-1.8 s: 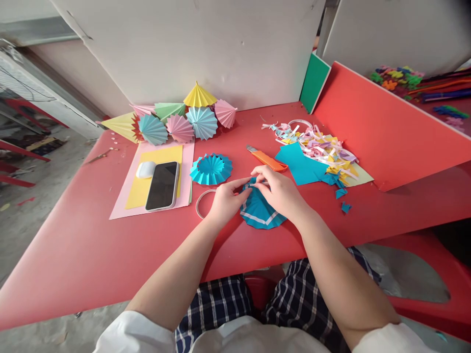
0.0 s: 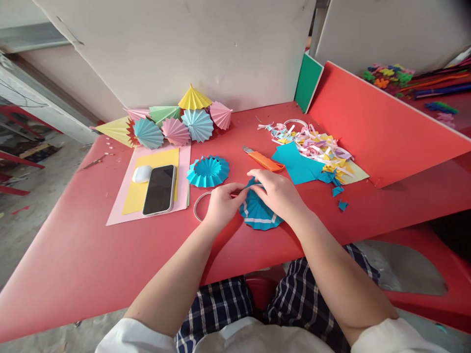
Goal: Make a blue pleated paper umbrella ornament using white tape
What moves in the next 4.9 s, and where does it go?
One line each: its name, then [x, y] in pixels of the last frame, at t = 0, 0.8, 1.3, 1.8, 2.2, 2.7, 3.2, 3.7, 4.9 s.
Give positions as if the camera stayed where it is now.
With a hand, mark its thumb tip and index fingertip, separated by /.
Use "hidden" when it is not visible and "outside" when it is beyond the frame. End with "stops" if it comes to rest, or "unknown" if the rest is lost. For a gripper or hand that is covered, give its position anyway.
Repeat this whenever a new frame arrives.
left hand: [248, 189]/[250, 192] [246, 187]/[248, 187] [249, 186]/[250, 186] [252, 186]/[251, 184] [252, 187]/[252, 185] [250, 187]/[248, 177] [249, 188]/[247, 174] [248, 187]/[249, 181] [245, 186]/[246, 178]
right hand: [254, 185]/[249, 175] [254, 186]/[248, 177] [259, 183]/[257, 170] [263, 182]/[256, 170] [265, 179]/[258, 167] [258, 184]/[254, 169] [258, 187]/[252, 169] [259, 185]/[252, 166] [261, 182]/[255, 165]

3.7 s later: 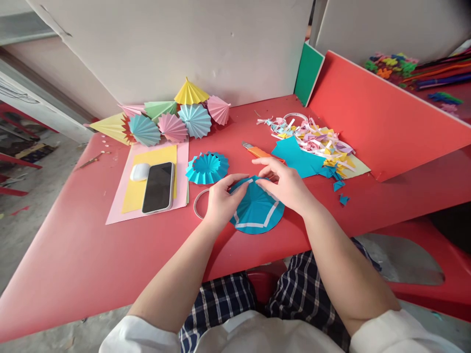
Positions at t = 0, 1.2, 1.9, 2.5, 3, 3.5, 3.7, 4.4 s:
blue pleated paper circle with white tape strips: [257, 206] [260, 201] [260, 205] [261, 208] [255, 210] [248, 201] [251, 192] [249, 185]
left hand: [248, 183]/[249, 177] [245, 182]/[246, 174] [246, 179]/[248, 181] [247, 181]/[244, 167] [243, 179]/[240, 169] [236, 176]/[233, 168] [232, 175]/[229, 168] [226, 173]/[223, 167]
right hand: [259, 181]/[252, 162] [261, 178]/[255, 160] [254, 178]/[253, 175] [251, 179]/[249, 175] [249, 180]/[249, 184] [247, 193]/[244, 198] [243, 199]/[244, 205] [243, 206]/[243, 216]

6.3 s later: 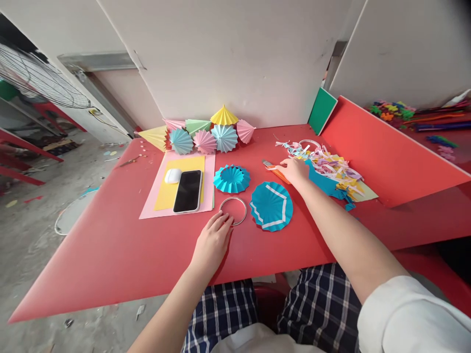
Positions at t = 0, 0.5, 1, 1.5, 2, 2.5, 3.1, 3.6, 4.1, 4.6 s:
thin white tape roll: [233, 212] [239, 217] [241, 216] [253, 169] [250, 159] [249, 164] [250, 165] [250, 166] [259, 159] [273, 149]
left hand: [228, 228]/[233, 220] [236, 236]/[238, 234] [245, 235]/[250, 228] [260, 183]/[270, 169] [258, 156]/[260, 145] [258, 164]/[260, 154] [261, 166]/[262, 164] [261, 166]/[262, 164] [259, 163]/[261, 161] [276, 160]/[285, 155]
right hand: [277, 164]/[280, 165] [251, 233]/[245, 213] [257, 224]/[250, 218] [286, 167]/[286, 169] [282, 156]/[279, 153] [282, 161]/[278, 158] [282, 161]/[278, 157] [283, 162]/[278, 158] [282, 159]/[277, 156] [288, 155]/[280, 146]

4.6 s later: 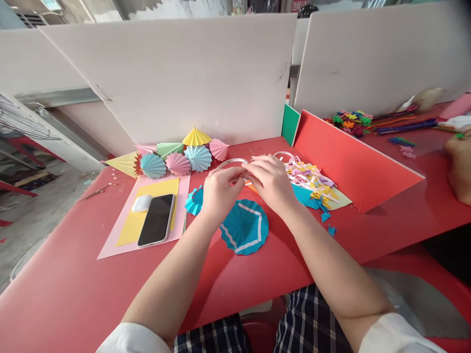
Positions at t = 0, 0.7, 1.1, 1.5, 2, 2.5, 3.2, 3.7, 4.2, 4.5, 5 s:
blue pleated paper circle with white tape strips: [244, 227] [244, 227] [244, 227] [244, 227] [244, 227] [247, 243] [246, 242] [245, 242] [242, 237] stops
thin white tape roll: [233, 168] [236, 178] [192, 225] [190, 246] [182, 252] stops
left hand: [239, 179]/[249, 172] [234, 190]/[237, 187] [198, 237]/[203, 238] [212, 241]/[214, 240] [233, 225]/[230, 207] [237, 230]/[235, 213] [235, 227]/[235, 211] [231, 226]/[235, 213] [228, 226]/[229, 209] [225, 223]/[226, 209] [226, 223]/[229, 212]
right hand: [249, 172]/[241, 164] [246, 184]/[240, 187] [263, 186]/[260, 186] [247, 202]/[246, 186] [239, 214]/[232, 209] [238, 221]/[230, 217] [238, 221]/[230, 215] [237, 220]/[225, 211] [234, 219]/[228, 206] [240, 216]/[237, 203] [240, 215]/[243, 214]

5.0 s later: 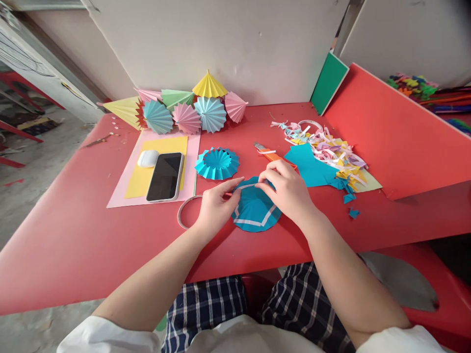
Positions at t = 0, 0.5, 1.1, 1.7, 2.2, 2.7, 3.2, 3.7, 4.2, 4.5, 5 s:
blue pleated paper circle with white tape strips: [257, 204] [256, 208] [257, 208] [254, 212] [253, 215] [253, 213] [257, 208] [253, 209] [249, 208] [247, 207] [246, 206]
left hand: [242, 189]/[244, 179] [243, 191]/[246, 180] [244, 188]/[244, 175] [246, 187]/[247, 182] [248, 188]/[247, 189] [249, 189]/[249, 189] [249, 192]/[240, 202] [246, 189]/[246, 189] [244, 189]/[245, 186] [242, 190]/[246, 187] [240, 187]/[243, 186]
right hand: [258, 184]/[261, 183] [256, 187]/[256, 187] [261, 182]/[261, 170] [258, 184]/[253, 177] [255, 188]/[250, 180] [256, 187]/[249, 178] [260, 181]/[255, 171] [257, 183]/[255, 174] [254, 184]/[253, 185] [253, 184]/[251, 187] [251, 185]/[247, 186]

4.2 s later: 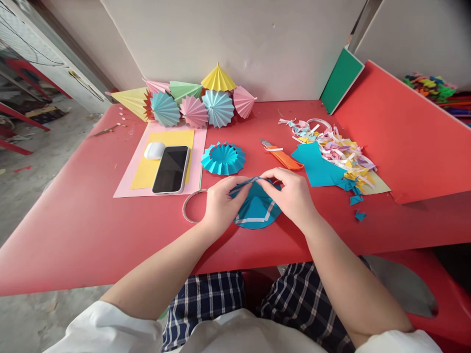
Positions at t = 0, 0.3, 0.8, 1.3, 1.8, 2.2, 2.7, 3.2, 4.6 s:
right hand: [261, 181]/[260, 182] [261, 181]/[258, 184] [259, 181]/[255, 182] [257, 184]/[251, 183] [266, 176]/[261, 173] [264, 180]/[258, 175] [267, 179]/[257, 173] [263, 181]/[256, 181] [260, 184]/[251, 178]

